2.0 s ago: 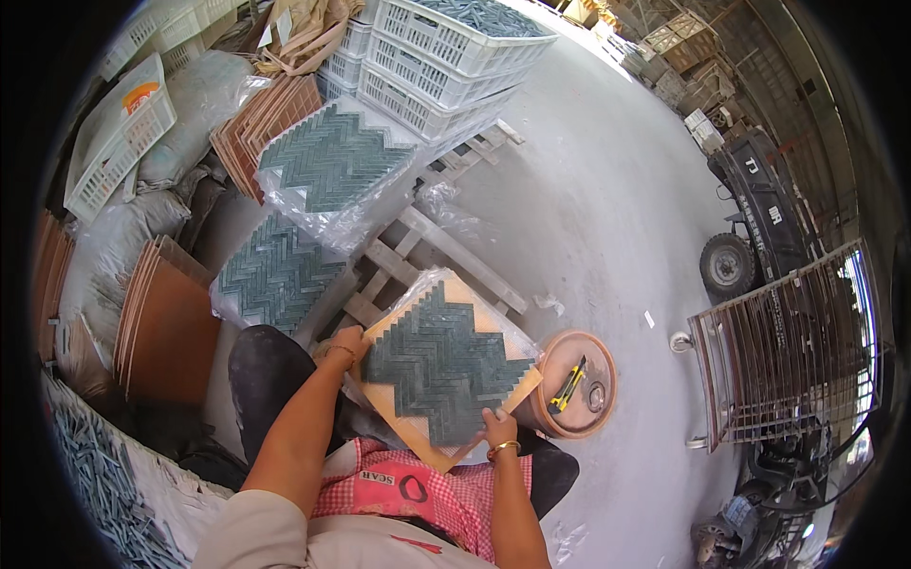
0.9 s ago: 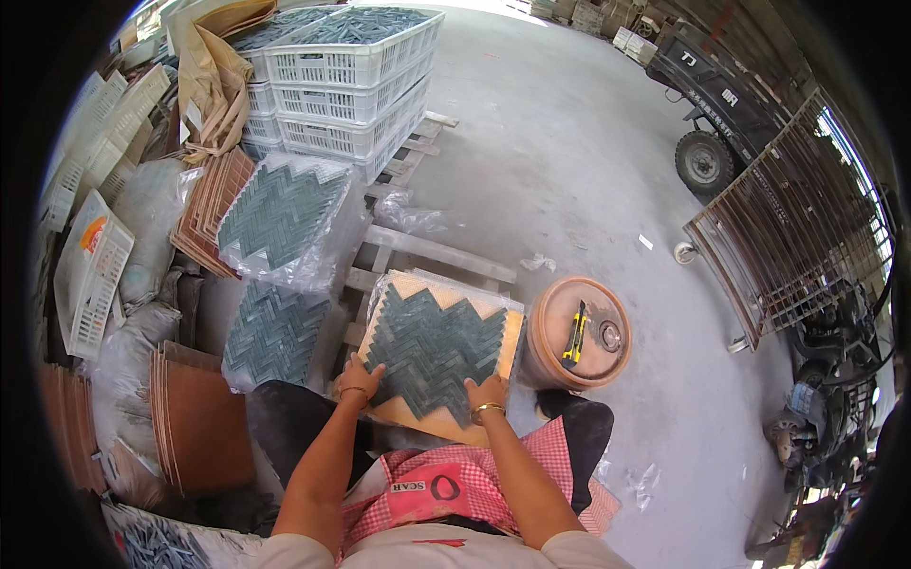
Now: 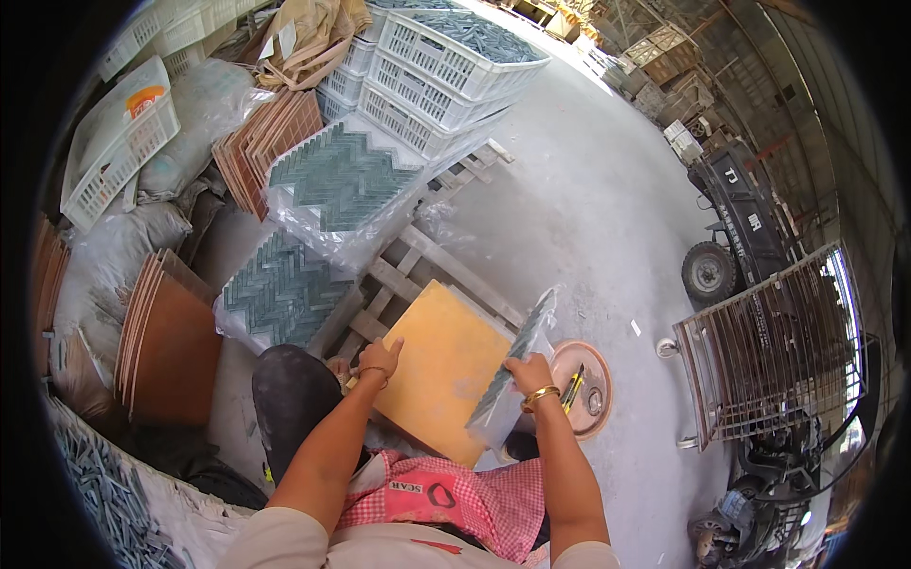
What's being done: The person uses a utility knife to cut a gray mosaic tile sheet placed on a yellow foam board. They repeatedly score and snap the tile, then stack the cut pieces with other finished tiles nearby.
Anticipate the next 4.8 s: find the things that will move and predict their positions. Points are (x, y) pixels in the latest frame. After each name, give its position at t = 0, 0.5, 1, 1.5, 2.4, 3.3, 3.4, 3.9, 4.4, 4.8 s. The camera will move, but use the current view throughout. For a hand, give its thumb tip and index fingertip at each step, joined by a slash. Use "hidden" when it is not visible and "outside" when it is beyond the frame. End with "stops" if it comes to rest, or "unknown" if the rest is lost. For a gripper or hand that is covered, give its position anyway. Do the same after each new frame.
gray-green mesh-backed mosaic tile sheet: (515, 363) (451, 368) stops
clear plastic sheet: (242, 330) (242, 330) (242, 330) (242, 330) (242, 330) (291, 318) (288, 319) (273, 327) (280, 313) (277, 324)
left hand: (404, 338)/(385, 343) (391, 338)/(378, 346) (393, 347)/(375, 339) (395, 359)/(379, 336) (397, 343)/(390, 340) (234, 308)/(236, 313) (227, 317)/(229, 320) (300, 299)/(279, 287) (311, 386)/(306, 375) (313, 331)/(295, 305)
right hand: (509, 362)/(514, 368) (487, 412)/(501, 410) (477, 419)/(494, 416) (476, 423)/(494, 421) (496, 424)/(501, 423) (490, 415)/(489, 414) (490, 416)/(491, 415) (494, 418)/(499, 415) stops

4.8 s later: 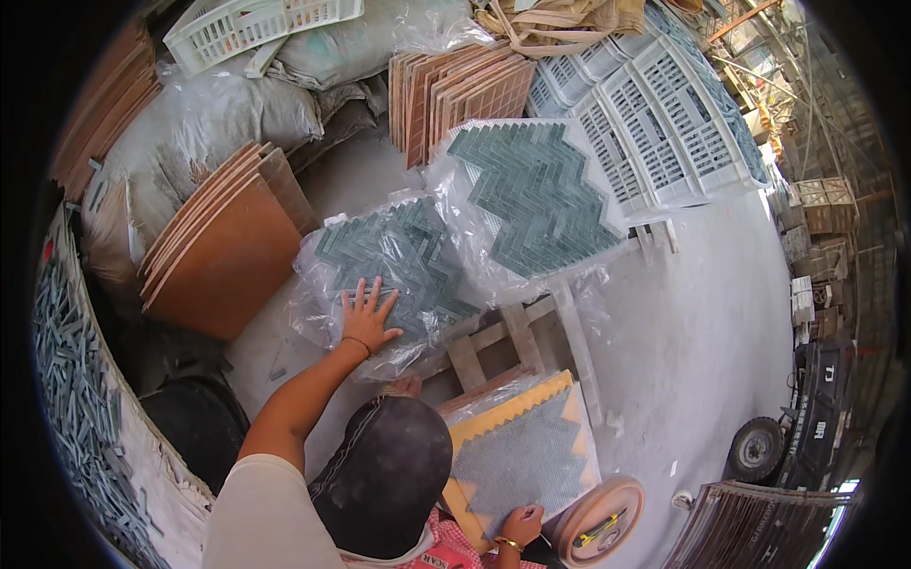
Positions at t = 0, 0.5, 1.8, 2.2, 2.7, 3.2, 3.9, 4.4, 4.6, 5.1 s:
yellow and black utility knife: (599, 529) (599, 529) (599, 529) (599, 529) (599, 529) (599, 529) (599, 529) (599, 529) (600, 517) (582, 506)
clear plastic sheet: (367, 302) (390, 291) (390, 280) (392, 280) (388, 271) (381, 284) (385, 278) (394, 278) stops
left hand: (402, 329)/(398, 291) (416, 296)/(416, 263) (414, 322)/(401, 283) (402, 310)/(386, 271) (431, 310)/(419, 272) (375, 235)/(354, 210) (375, 235)/(353, 207) (491, 326)/(497, 298) (515, 396)/(525, 369) (441, 429)/(436, 410)
right hand: (525, 509)/(527, 512) (525, 512)/(527, 515) (525, 511)/(527, 514) (524, 511)/(525, 515) (523, 509)/(525, 513) (522, 514)/(523, 517) (519, 512)/(520, 517) (577, 524)/(592, 526) (576, 523)/(594, 530) (567, 503)/(567, 498)

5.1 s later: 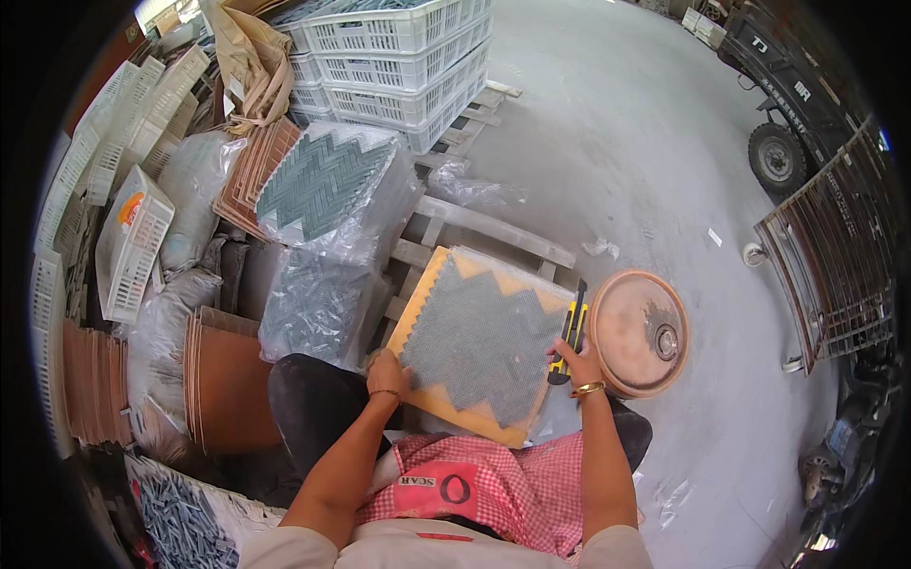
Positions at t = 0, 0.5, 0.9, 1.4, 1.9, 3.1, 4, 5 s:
yellow and black utility knife: (569, 333) (524, 308) (532, 363) (487, 342) (477, 333) (442, 310) (425, 316) (549, 378)
left hand: (407, 369)/(393, 359) (401, 359)/(401, 358) (414, 294)/(418, 295) (432, 283)/(436, 281) (434, 287)/(435, 287) (434, 289)/(433, 287) (423, 287)/(425, 284) (541, 429)/(548, 420)
right hand: (555, 342)/(559, 339) (533, 327)/(544, 313) (537, 387)/(553, 377) (498, 343)/(497, 347) (480, 329)/(482, 331) (447, 321)/(452, 298) (429, 329)/(435, 307) (558, 383)/(569, 355)

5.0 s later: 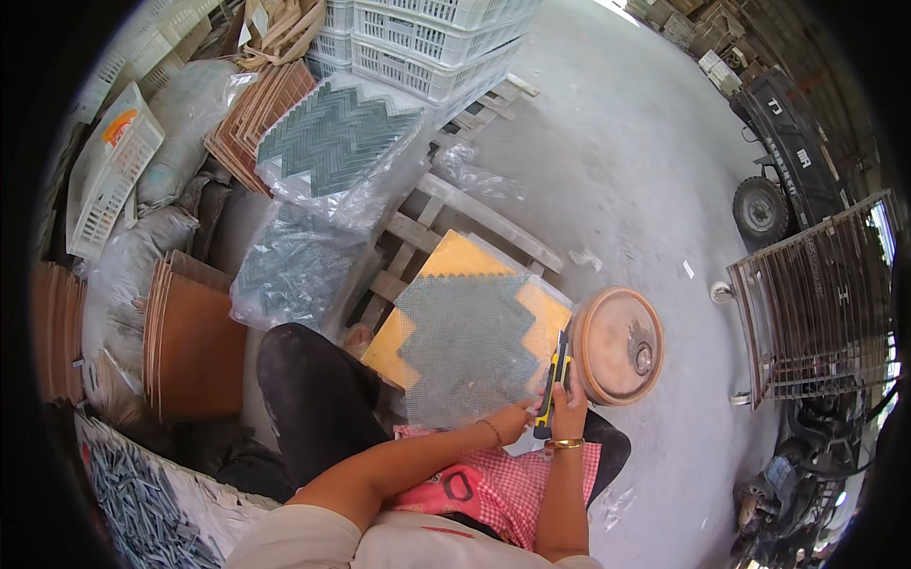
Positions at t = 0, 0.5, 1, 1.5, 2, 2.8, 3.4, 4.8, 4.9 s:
yellow and black utility knife: (554, 381) (481, 331) (442, 292) (443, 294) (455, 304) (466, 319) (465, 325) (410, 370) (403, 375)
left hand: (526, 427)/(533, 419) (424, 332)/(415, 325) (428, 309)/(428, 306) (432, 300)/(429, 303) (432, 302)/(430, 304) (436, 304)/(433, 303) (433, 308)/(432, 302) (417, 290)/(415, 289) (401, 280)/(398, 281)
right hand: (560, 387)/(571, 362) (489, 349)/(489, 315) (452, 304)/(438, 283) (459, 302)/(441, 284) (475, 318)/(456, 297) (475, 333)/(469, 304) (473, 335)/(464, 308) (418, 359)/(417, 336) (416, 374)/(414, 351)

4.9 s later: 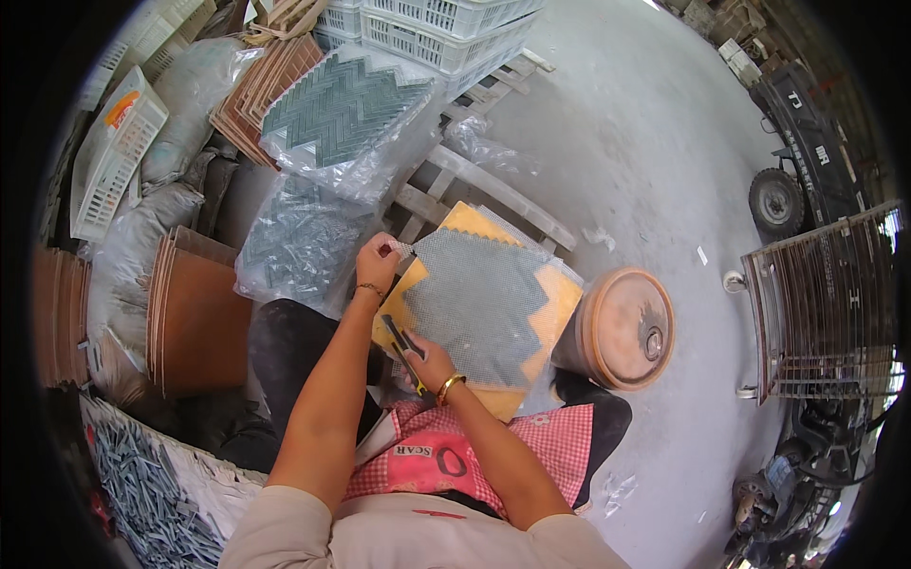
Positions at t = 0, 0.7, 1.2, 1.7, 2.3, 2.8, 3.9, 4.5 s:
yellow and black utility knife: (401, 350) (418, 304) (432, 322) (444, 336) (431, 340) (414, 321) (393, 332) (399, 337)
left hand: (399, 252)/(397, 253) (407, 309)/(404, 310) (409, 306)/(406, 308) (409, 308)/(405, 308) (402, 305)/(400, 303) (397, 295)/(396, 292) (386, 278)/(384, 279) (371, 279)/(371, 280)
right hand: (415, 349)/(413, 325) (438, 320)/(422, 297) (451, 338)/(440, 316) (454, 350)/(445, 322) (436, 353)/(437, 326) (416, 335)/(420, 308) (397, 344)/(397, 317) (401, 343)/(406, 316)

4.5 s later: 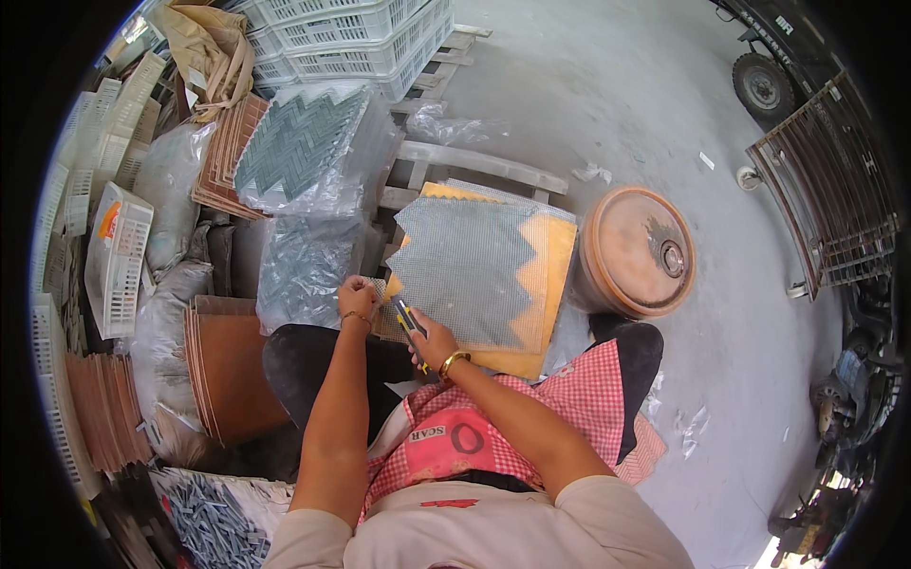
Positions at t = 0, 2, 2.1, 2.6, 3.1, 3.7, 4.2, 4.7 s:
gray-green mesh-backed mosaic tile sheet: (463, 272) (512, 278) (511, 277) (511, 279) (512, 281) (511, 279) (505, 280) (501, 282)
yellow and black utility knife: (408, 329) (466, 249) (464, 245) (459, 250) (455, 277) (449, 262) stops
left hand: (370, 284)/(369, 286) (427, 243)/(428, 244) (427, 242)/(428, 245) (429, 242)/(431, 244) (431, 243)/(432, 244) (427, 255)/(428, 254) (425, 260)/(424, 259) (424, 261)/(422, 261)
right hand: (411, 334)/(410, 308) (482, 265)/(482, 234) (471, 258)/(468, 227) (465, 260)/(458, 233) (458, 286)/(455, 258) (458, 272)/(446, 244) stops

